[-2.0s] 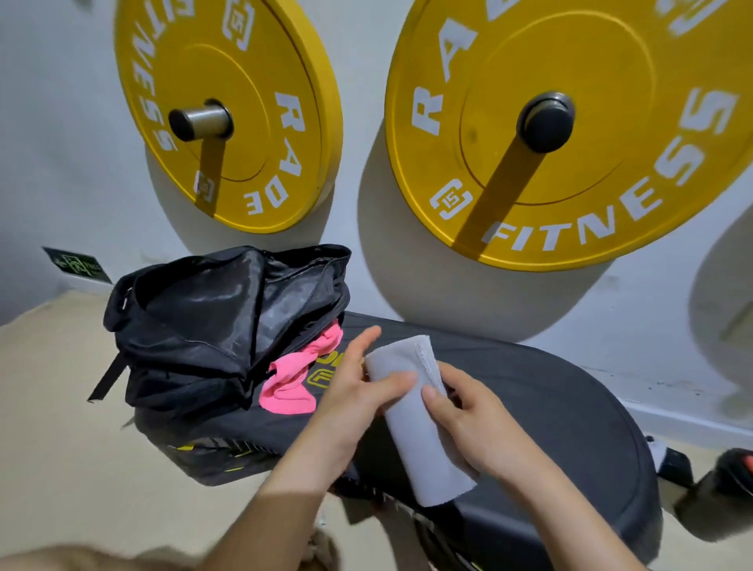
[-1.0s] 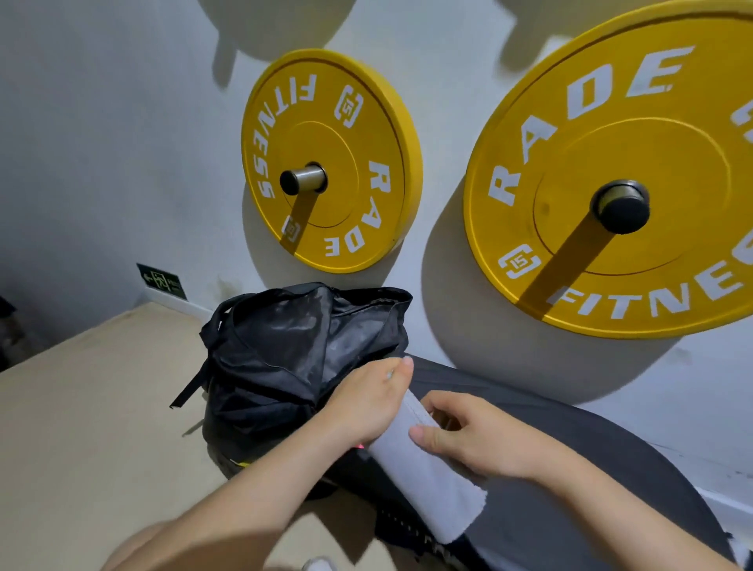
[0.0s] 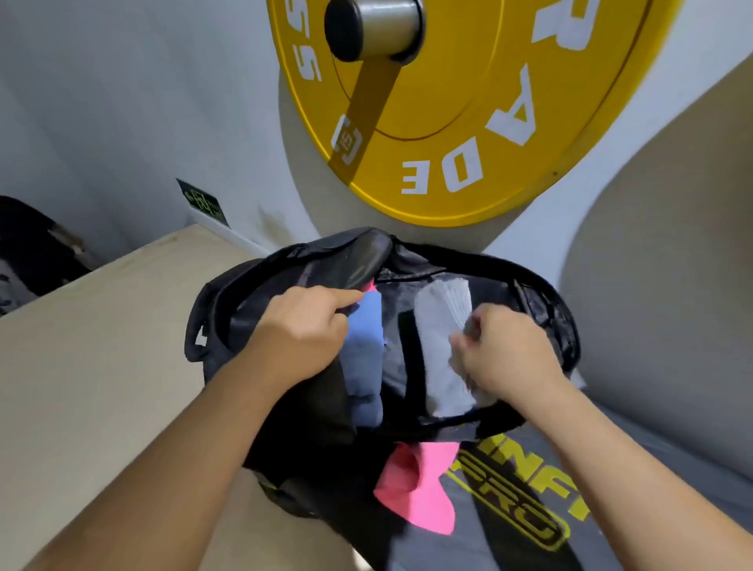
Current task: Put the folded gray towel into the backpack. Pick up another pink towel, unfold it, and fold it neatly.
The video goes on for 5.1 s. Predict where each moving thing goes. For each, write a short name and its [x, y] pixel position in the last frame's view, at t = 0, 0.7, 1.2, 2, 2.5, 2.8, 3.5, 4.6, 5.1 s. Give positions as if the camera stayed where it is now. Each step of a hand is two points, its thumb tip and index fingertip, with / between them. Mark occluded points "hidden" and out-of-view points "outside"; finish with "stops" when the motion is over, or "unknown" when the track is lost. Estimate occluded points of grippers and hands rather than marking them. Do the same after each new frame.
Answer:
gray towel: [445, 347] [366, 333] hidden hidden hidden hidden hidden hidden hidden
pink towel: [419, 483] [419, 483] [419, 483] [419, 483] [419, 483] [427, 460] [555, 489] hidden hidden
black backpack: [359, 353] [365, 352] [363, 350] [355, 356] [329, 338] [326, 338] stops
left hand: [335, 307]/[367, 282] [337, 303]/[360, 276] [367, 341]/[393, 303] [468, 391]/[478, 403] [424, 408]/[417, 410] [415, 420]/[421, 413] [547, 427]/[538, 433] unknown
right hand: [457, 333]/[472, 343] [367, 310]/[382, 309] [373, 318]/[369, 321] [556, 368]/[563, 337] [477, 379]/[464, 355] [465, 432]/[478, 393] [617, 378]/[617, 393] unknown

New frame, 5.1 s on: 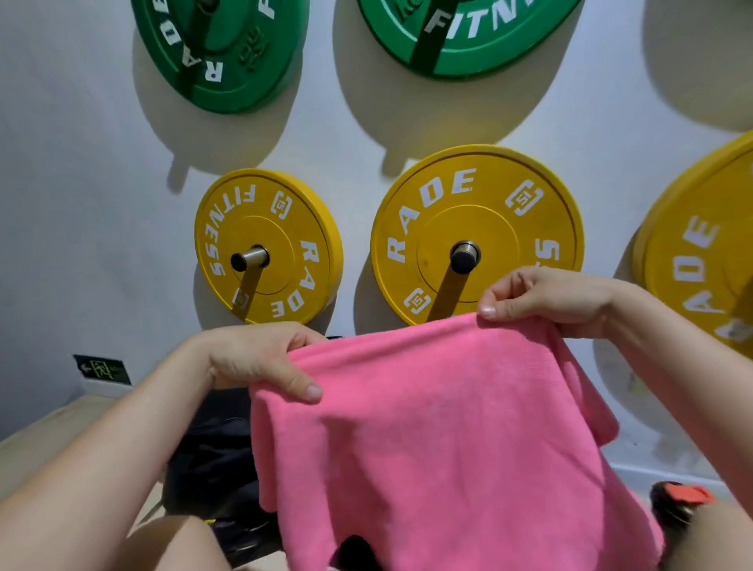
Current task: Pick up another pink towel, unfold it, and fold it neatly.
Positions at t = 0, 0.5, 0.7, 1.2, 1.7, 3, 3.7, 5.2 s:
pink towel: [447, 447] [434, 350] [420, 342] [435, 445] [426, 460] [449, 468] [409, 462] [447, 468]
left hand: [323, 408]/[336, 388] [316, 341]/[317, 338] [317, 369]/[324, 365] [311, 481]/[327, 470] [451, 500]/[463, 495] [368, 468]/[377, 462] [337, 467]/[330, 445] [541, 539]/[540, 539]
right hand: [482, 318]/[487, 329] [544, 315]/[541, 312] [539, 359]/[542, 356] [514, 508]/[500, 499] [511, 470]/[517, 478] [435, 424]/[427, 417] [382, 402]/[379, 402] [551, 448]/[561, 451]

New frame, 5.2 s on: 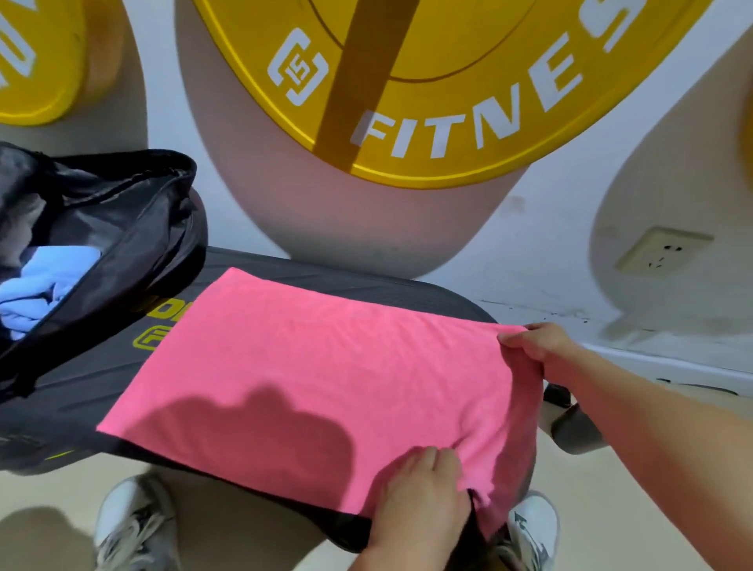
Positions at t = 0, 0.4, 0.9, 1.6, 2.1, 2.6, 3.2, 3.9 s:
pink towel: [335, 389] [327, 388] [318, 385] [255, 379] [247, 380] [248, 380] [114, 322] hidden
left hand: [459, 505]/[458, 498] [430, 506]/[455, 451] [396, 441]/[398, 449] [141, 418]/[152, 399] [115, 415]/[112, 406] [112, 409]/[106, 412] outside unknown
right hand: [494, 343]/[505, 344] [480, 314]/[487, 310] [436, 291]/[433, 281] [257, 248]/[258, 257] [227, 277]/[228, 278] [235, 269]/[229, 273] [289, 192]/[301, 176] unknown

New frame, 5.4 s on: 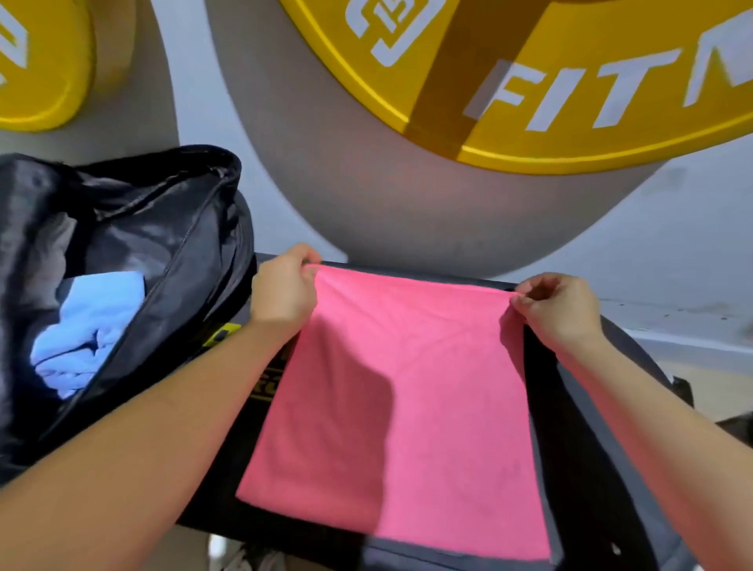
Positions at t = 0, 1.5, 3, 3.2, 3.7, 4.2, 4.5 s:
pink towel: [406, 406] [400, 432] [396, 428] [399, 426] [390, 518] [394, 433] [391, 427]
left hand: [306, 268]/[316, 259] [214, 517]/[244, 499] outside/[304, 498] [253, 548]/[303, 485] outside [271, 380]/[277, 396] [274, 368]/[268, 394]
right hand: [514, 297]/[515, 298] [530, 552]/[562, 556] outside/[474, 554] outside/[503, 565] outside [532, 376]/[521, 395] [514, 364]/[518, 388]

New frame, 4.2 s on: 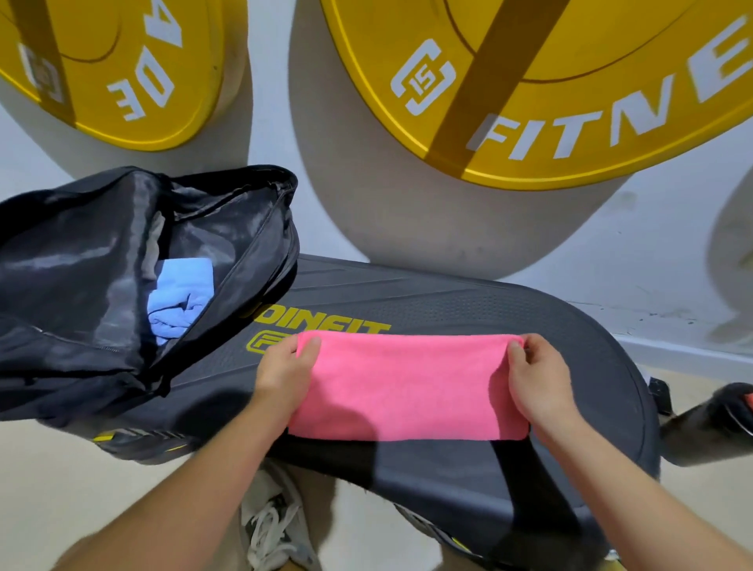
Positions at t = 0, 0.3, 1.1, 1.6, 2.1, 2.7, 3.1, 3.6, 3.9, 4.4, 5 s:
pink towel: [408, 386] [406, 384] [406, 389] [411, 389] [375, 395] [376, 389] [400, 383] [399, 378] [396, 404] [422, 431] [425, 433]
left hand: [315, 339]/[318, 354] [316, 332]/[309, 354] [365, 379]/[351, 340] [325, 381]/[320, 349] [273, 405]/[268, 368] [286, 382]/[274, 336] [414, 398]/[402, 315] [387, 430]/[393, 395] [417, 523]/[414, 454] [406, 398]/[416, 367] [417, 405]/[417, 371]
right hand: [517, 343]/[509, 357] [504, 336]/[507, 355] [399, 387]/[402, 367] [418, 387]/[423, 370] [306, 403]/[315, 379] [311, 372]/[307, 354] [400, 355]/[391, 356] [446, 377]/[442, 353] [425, 379]/[417, 359] [445, 371]/[448, 388] [434, 403]/[437, 376]

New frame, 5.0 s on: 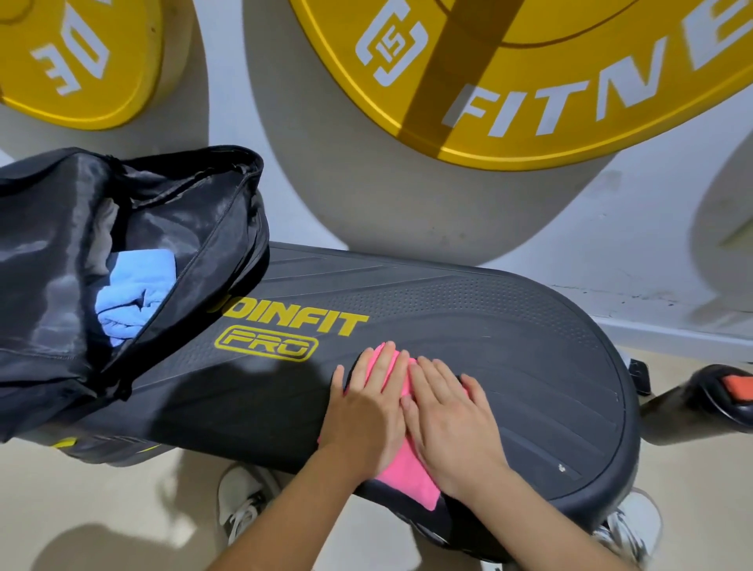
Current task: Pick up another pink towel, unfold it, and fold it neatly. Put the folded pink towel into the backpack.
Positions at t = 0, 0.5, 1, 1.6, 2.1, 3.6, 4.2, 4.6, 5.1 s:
pink towel: [404, 430] [388, 423] [399, 436] [403, 436] [400, 416] [422, 464] outside outside [191, 256]
left hand: [395, 400]/[396, 364] [385, 485]/[404, 439] [401, 526]/[400, 491] [363, 451]/[367, 458] [363, 406]/[347, 438] [445, 408]/[371, 312] unknown
right hand: [412, 398]/[417, 369] [414, 408]/[419, 370] [452, 521]/[426, 497] [440, 456]/[428, 441] [435, 399]/[453, 402] [452, 406]/[416, 328] unknown

